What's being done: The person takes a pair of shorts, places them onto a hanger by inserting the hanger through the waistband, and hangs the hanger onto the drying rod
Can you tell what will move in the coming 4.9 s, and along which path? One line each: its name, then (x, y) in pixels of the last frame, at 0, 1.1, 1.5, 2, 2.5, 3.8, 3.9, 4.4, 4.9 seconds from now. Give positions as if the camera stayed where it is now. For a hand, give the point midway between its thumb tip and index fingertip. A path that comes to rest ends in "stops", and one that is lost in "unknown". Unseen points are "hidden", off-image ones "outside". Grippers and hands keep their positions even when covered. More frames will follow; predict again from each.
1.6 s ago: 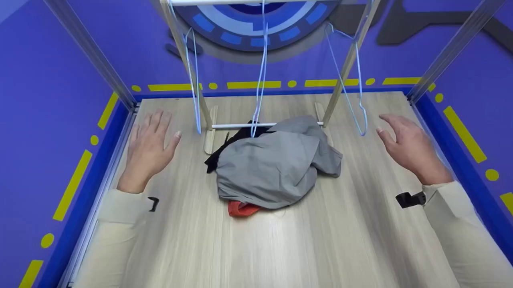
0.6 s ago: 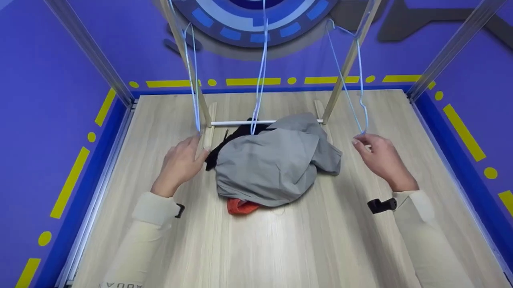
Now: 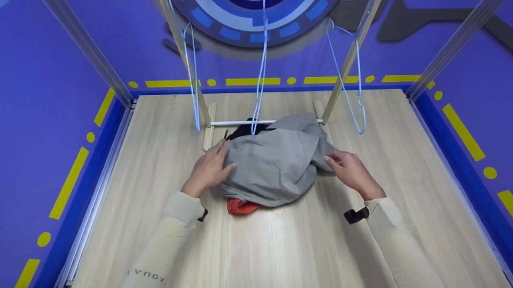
gray shorts: (277, 162) (279, 163) (280, 163) (283, 159) (283, 159) (287, 158) stops
left hand: (235, 154) (251, 163) (259, 162) (275, 169) (277, 171) (254, 161) (254, 161) (258, 155) (257, 155)
right hand: (326, 160) (317, 166) (302, 165) (281, 172) (285, 170) (310, 156) stops

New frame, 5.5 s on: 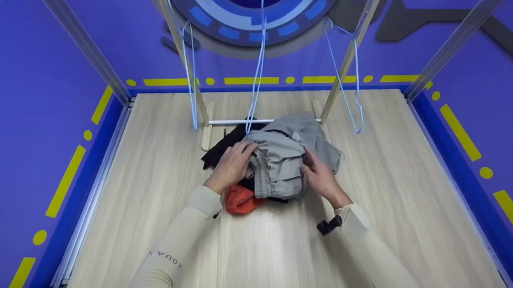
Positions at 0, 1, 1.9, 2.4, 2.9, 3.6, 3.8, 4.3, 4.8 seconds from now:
left hand: (256, 153) (271, 159) (282, 165) (264, 157) (240, 155) (234, 159) (236, 166) stops
right hand: (306, 158) (304, 157) (302, 170) (316, 159) (331, 156) (345, 167) (346, 166) (343, 162) (340, 158)

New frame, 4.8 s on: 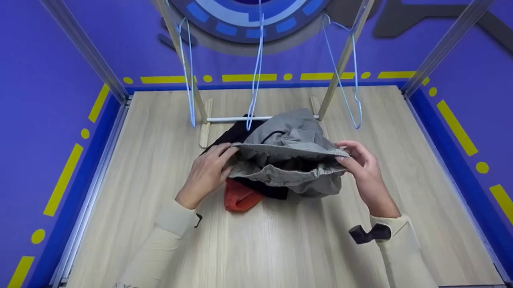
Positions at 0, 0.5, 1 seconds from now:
gray shorts: (290, 154) (298, 148) (311, 137)
right hand: (339, 154) (354, 132) (402, 90)

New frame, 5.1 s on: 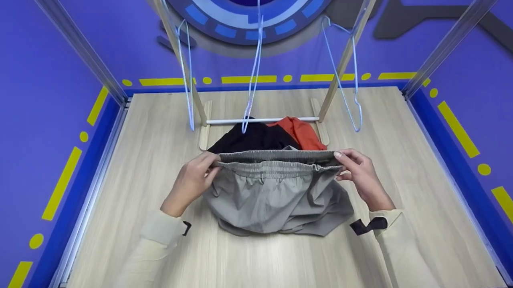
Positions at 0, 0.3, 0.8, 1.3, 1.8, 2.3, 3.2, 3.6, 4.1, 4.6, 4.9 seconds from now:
light blue wire hanger: (255, 64) (255, 64) (255, 64) (255, 64) (255, 64) (255, 64) (255, 64) (261, 59) (262, 60) (257, 51) (260, 58)
left hand: (223, 168) (230, 170) (237, 171) (241, 151) (247, 134) (255, 121) (258, 100) (254, 94) (250, 88) (245, 89) (242, 98)
right hand: (338, 158) (336, 159) (333, 161) (333, 161) (333, 161) (332, 161) (332, 164) stops

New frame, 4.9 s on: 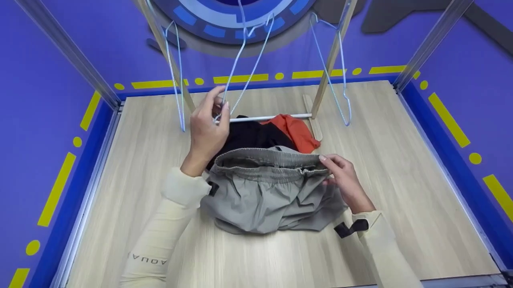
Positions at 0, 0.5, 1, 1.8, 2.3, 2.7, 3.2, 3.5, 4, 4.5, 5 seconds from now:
light blue wire hanger: (247, 58) (259, 98) (262, 127) (262, 147) (263, 156) (267, 160) (275, 161) (281, 165) (289, 170) (292, 171) (294, 172)
left hand: (230, 99) (229, 124) (227, 144) (208, 158) (209, 163) (216, 164) (224, 166) (237, 167) (248, 169) (253, 170) (254, 172)
right hand: (322, 162) (323, 162) (323, 162) (327, 161) (326, 161) (325, 160) (322, 159) (315, 159) (314, 160) (316, 160) (309, 164)

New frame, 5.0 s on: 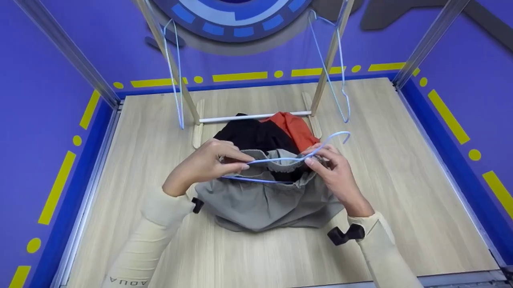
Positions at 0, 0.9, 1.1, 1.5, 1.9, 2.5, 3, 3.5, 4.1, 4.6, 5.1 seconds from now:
light blue wire hanger: (293, 169) (295, 164) (297, 163) (302, 161) (305, 159) (306, 159) (306, 160) (302, 164) (294, 171) (287, 173) (286, 173)
left hand: (253, 168) (241, 149) (236, 146) (233, 159) (231, 165) (240, 166) (237, 163) (231, 150) (216, 137) (225, 145) (239, 153)
right hand: (308, 161) (314, 159) (318, 157) (322, 153) (325, 152) (326, 150) (325, 153) (323, 158) (315, 167) (306, 172) (304, 168)

